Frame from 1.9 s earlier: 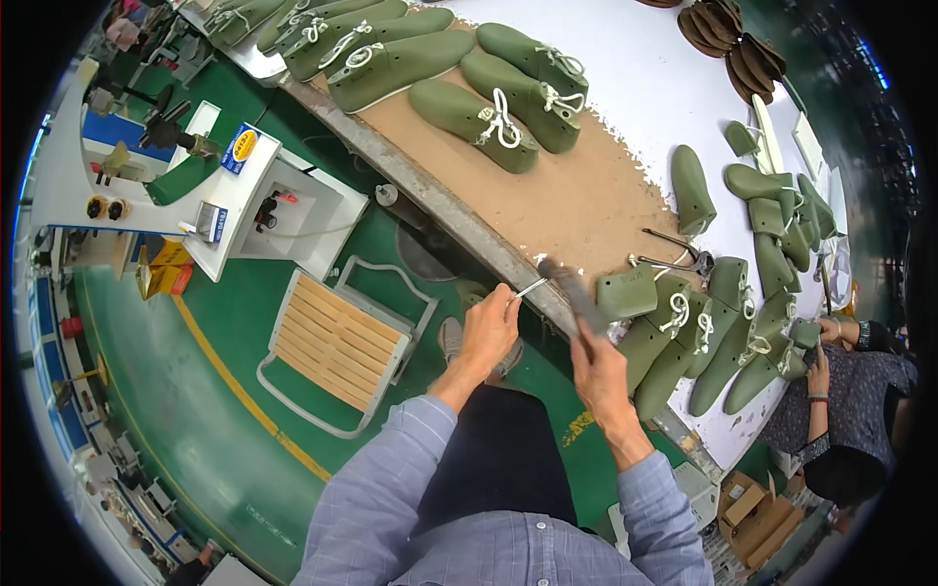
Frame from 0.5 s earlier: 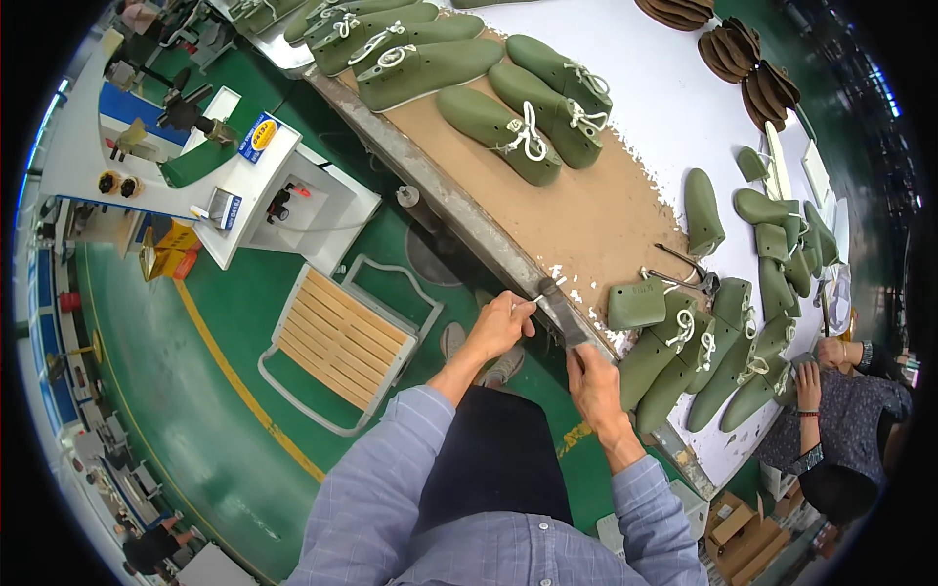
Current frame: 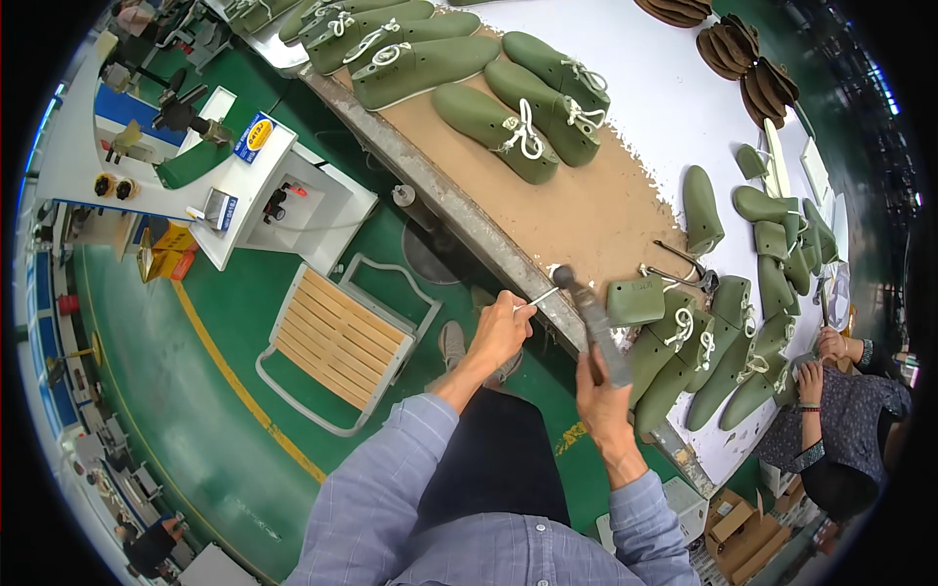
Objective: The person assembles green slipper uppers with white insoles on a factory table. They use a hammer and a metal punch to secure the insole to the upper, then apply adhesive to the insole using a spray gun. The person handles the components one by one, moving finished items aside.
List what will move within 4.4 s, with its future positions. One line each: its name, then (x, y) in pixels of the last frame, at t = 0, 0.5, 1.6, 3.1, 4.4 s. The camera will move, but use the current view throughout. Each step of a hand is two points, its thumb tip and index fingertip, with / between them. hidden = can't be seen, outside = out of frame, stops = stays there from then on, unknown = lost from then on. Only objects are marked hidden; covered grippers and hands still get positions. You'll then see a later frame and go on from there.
cobbler's hammer with wooden handle: (594, 330) (600, 313) (543, 318) (561, 308) (558, 302)
green shoe last with white cord: (484, 300) (481, 298) (518, 349) (513, 349) (516, 341)
metal pin on white cord: (541, 297) (539, 295) (523, 301) (529, 289) (526, 285)
left hand: (529, 306)/(522, 310) (523, 312)/(512, 310) (517, 310)/(505, 317) (518, 299)/(512, 324) (518, 289)/(511, 315)
right hand: (578, 359)/(578, 342) (586, 348)/(593, 323) (564, 356)/(567, 327) (569, 350)/(572, 312) (574, 340)/(574, 306)

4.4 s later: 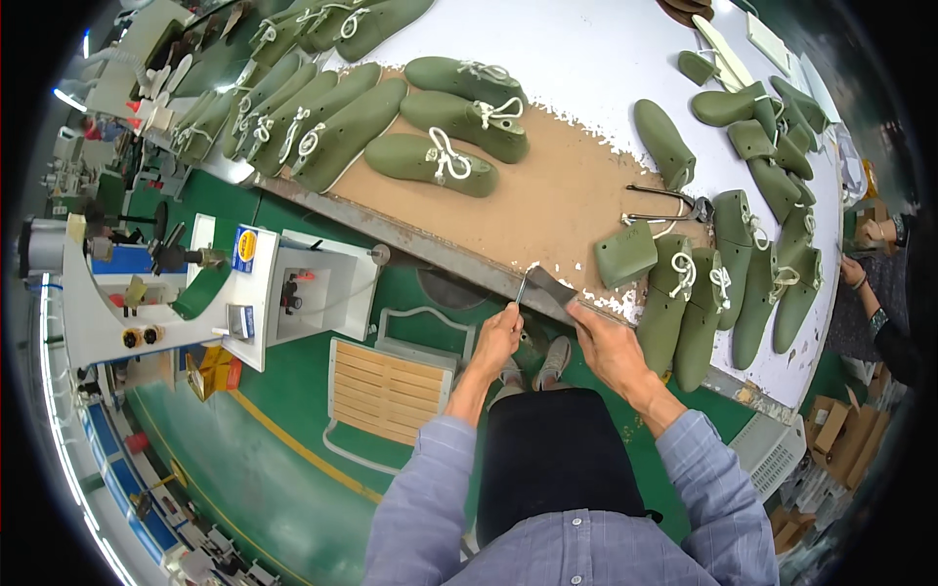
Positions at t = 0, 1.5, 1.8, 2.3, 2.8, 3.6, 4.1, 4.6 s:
cobbler's hammer with wooden handle: (557, 294) (577, 235) (577, 235) (577, 235) (577, 235) (577, 235) (577, 235) (629, 167)
green shoe last with white cord: (531, 346) outside outside (584, 58) (565, 69) (558, 61) (558, 46) (568, 69)
metal pin on white cord: (520, 290) hidden outside outside outside (600, 89) (603, 58) hidden
left hand: (514, 297)/(517, 323) (669, 126)/(668, 80) (606, 84)/(607, 57) (607, 100)/(608, 60) (590, 110)/(585, 80) stops

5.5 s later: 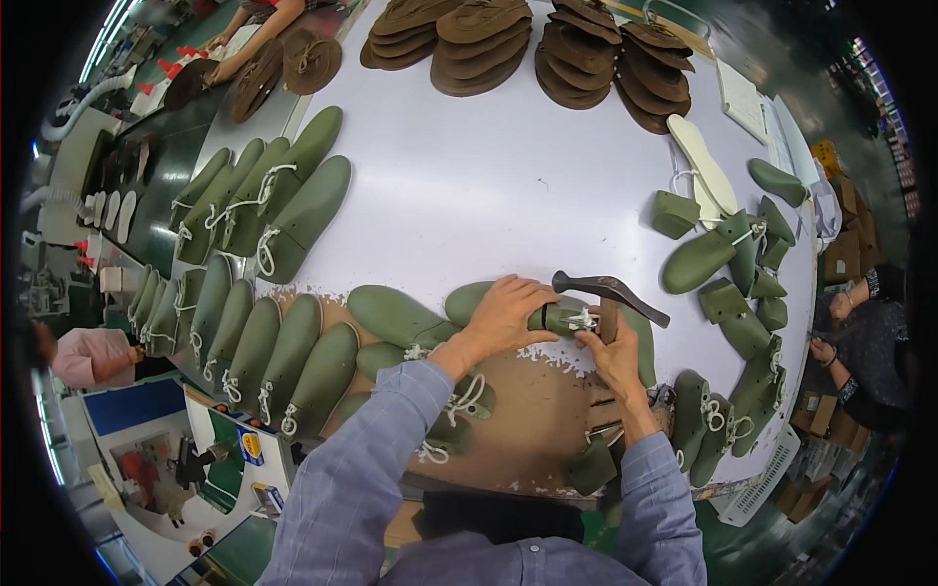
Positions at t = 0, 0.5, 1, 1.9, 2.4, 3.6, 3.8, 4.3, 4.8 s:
cobbler's hammer with wooden handle: (608, 311) (654, 318) (700, 354) (505, 395) stops
green shoe last with white cord: (516, 309) (521, 307) (521, 306) (456, 155) stops
green shoe last with white cord: (640, 344) (640, 344) (640, 344) (640, 344) (640, 344) (584, 385) (576, 386) (578, 369) (583, 362)
green heel block of a last: (591, 467) (591, 467) (591, 467) (591, 467) (589, 453) (594, 451) (597, 462) (589, 456) (576, 435)
metal pincers: (605, 416) (605, 416) (605, 416) (640, 399) (660, 375) (685, 353) stops
left hand: (553, 338)/(557, 296) (549, 332)/(551, 296) (546, 327)/(546, 293) (615, 427)/(617, 407) (642, 432)/(642, 398) (571, 450)/(593, 393) (569, 462)/(606, 414) (610, 402)/(602, 400) (589, 373)/(573, 378)
right hand: (577, 330)/(587, 311) (623, 342)/(633, 337) (645, 365)/(642, 363) (639, 459)/(644, 449) (567, 462)/(604, 438) (606, 443)/(613, 415) (610, 438)/(614, 426) (621, 440)/(631, 426) (578, 417)/(594, 404)

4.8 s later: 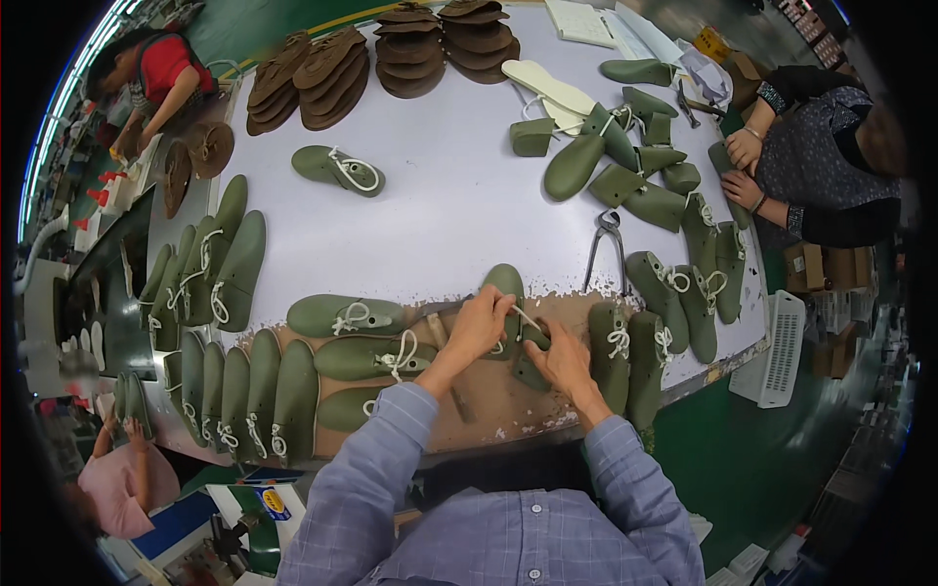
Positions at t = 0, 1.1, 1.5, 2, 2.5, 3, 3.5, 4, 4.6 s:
cobbler's hammer with wooden handle: (441, 340) (441, 340) (441, 340) (446, 355) (536, 345) (522, 435) (527, 458) (493, 430) (493, 428)
green shoe last with white cord: (503, 289) (495, 312) (459, 386) (505, 553) (481, 528) (474, 476) (473, 489) (490, 470) (477, 479)
green heel block of a last: (533, 360) (521, 388) (451, 470) (508, 563) (491, 537) (479, 519) (471, 506) hidden hidden
metal pin on white cord: hidden (501, 409) (523, 555) outside (502, 476) (494, 437) (494, 446) (514, 462) (511, 448)
left hand: (511, 295)/(503, 307) (512, 403)/(510, 374) (507, 562)/(511, 546) outside (499, 494)/(498, 489) (493, 450)/(489, 454) (497, 454)/(495, 456) (521, 467)/(510, 464) (515, 462)/(512, 467)
right hand: (530, 344)/(540, 328) (532, 372)/(532, 377) (442, 384)/(457, 354) (451, 378)/(452, 347) (542, 380)/(543, 345) (542, 451)/(542, 443) (552, 459)/(555, 446) (503, 436)/(510, 430) (512, 432)/(512, 422)

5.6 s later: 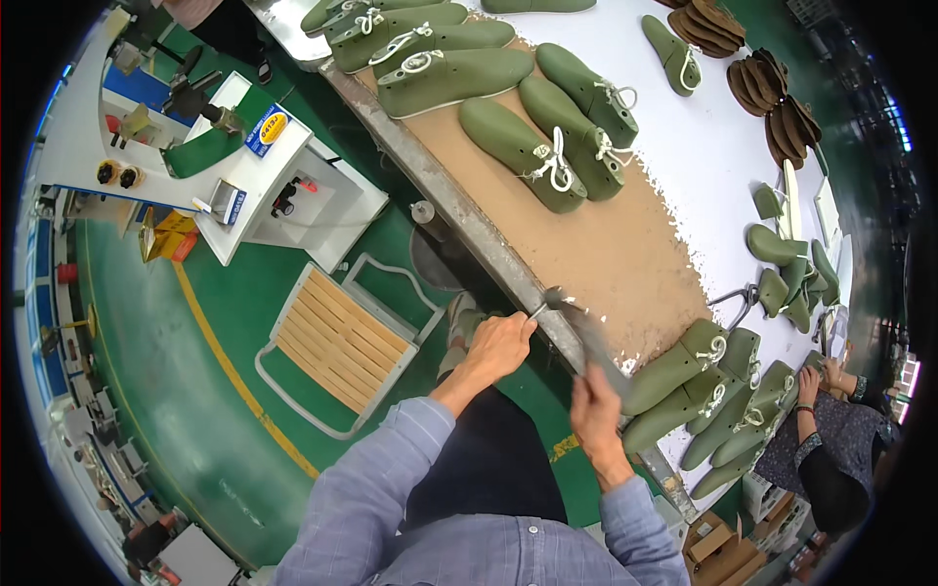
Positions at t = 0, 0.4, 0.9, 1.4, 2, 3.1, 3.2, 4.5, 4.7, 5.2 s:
cobbler's hammer with wooden handle: (589, 346) (571, 330) (587, 329) (638, 335) (638, 335) (638, 335) (638, 335) (717, 335) (694, 298) (605, 288)
green shoe last with white cord: (469, 325) (479, 315) (478, 312) (503, 337) (760, 273) (672, 181) (672, 180) (668, 175) (667, 170) (649, 120)
green heel block of a last: hidden hidden hidden (501, 352) (759, 328) (707, 210) (708, 211) (705, 205) (704, 200) (681, 149)
metal pin on white cord: (536, 312) (534, 313) (536, 302) (546, 359) hidden (811, 246) (800, 232) hidden hidden hidden
left hand: (531, 321)/(519, 332) (530, 321)/(517, 333) (526, 321)/(512, 332) (540, 375)/(519, 380) (697, 339)/(721, 302) (679, 213)/(694, 198) (678, 211)/(693, 196) (674, 203)/(690, 186) (675, 200)/(692, 182) (643, 136)/(668, 124)

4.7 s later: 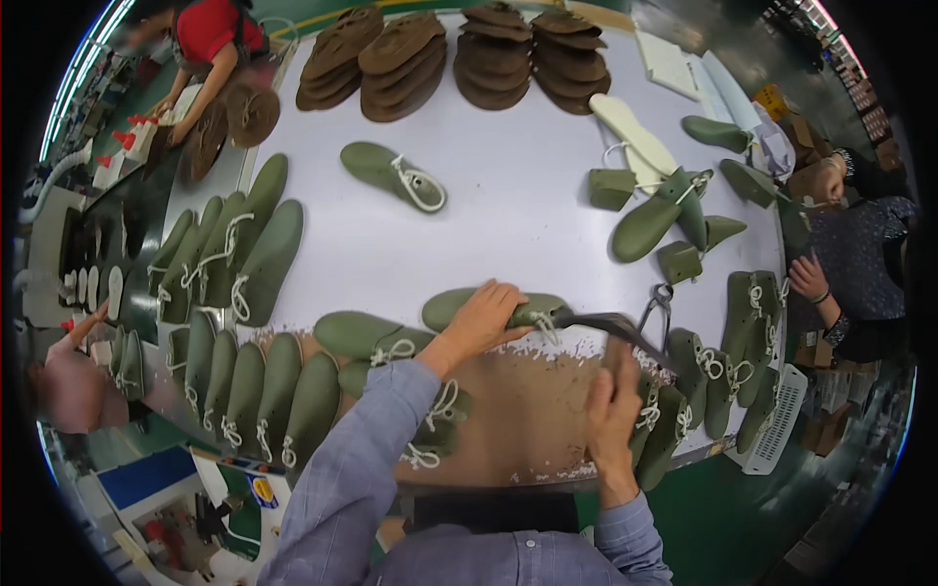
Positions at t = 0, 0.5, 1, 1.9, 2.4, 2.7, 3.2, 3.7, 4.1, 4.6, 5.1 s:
cobbler's hammer with wooden handle: (614, 349) (547, 379) (535, 427) stops
green shoe last with white cord: (495, 311) (441, 280) (358, 236) stops
green heel block of a last: (545, 312) (488, 284) (397, 233) stops
green shoe last with white cord: (645, 227) (645, 227) (637, 234) (554, 354) (554, 363) (559, 358) (550, 376) (499, 396) (499, 396) (500, 440) (494, 519)
green heel block of a last: (684, 195) (684, 195) (684, 194) (521, 312) (507, 314) (486, 294) (530, 336) (555, 477) (510, 530) outside outside
metal pin on white cord: hidden hidden hidden hidden (510, 283) (506, 260) (523, 367) (545, 565) (493, 570) outside outside
left hand: (524, 327)/(523, 296) (451, 299)/(457, 268) (375, 322)/(375, 286) (541, 368)/(531, 350) (507, 327)/(485, 319) (489, 308)/(470, 306) (525, 365)/(508, 314) (541, 486)/(515, 409) (511, 553)/(504, 542) outside outside
right hand: (600, 374)/(618, 343) (579, 385)/(582, 367) (663, 201)/(668, 206) (565, 327)/(561, 319) (513, 337)/(514, 311) (516, 339)/(511, 332) (553, 332)/(529, 340) (570, 550)/(560, 533) (538, 518)/(524, 527) (540, 573)/(517, 567) outside

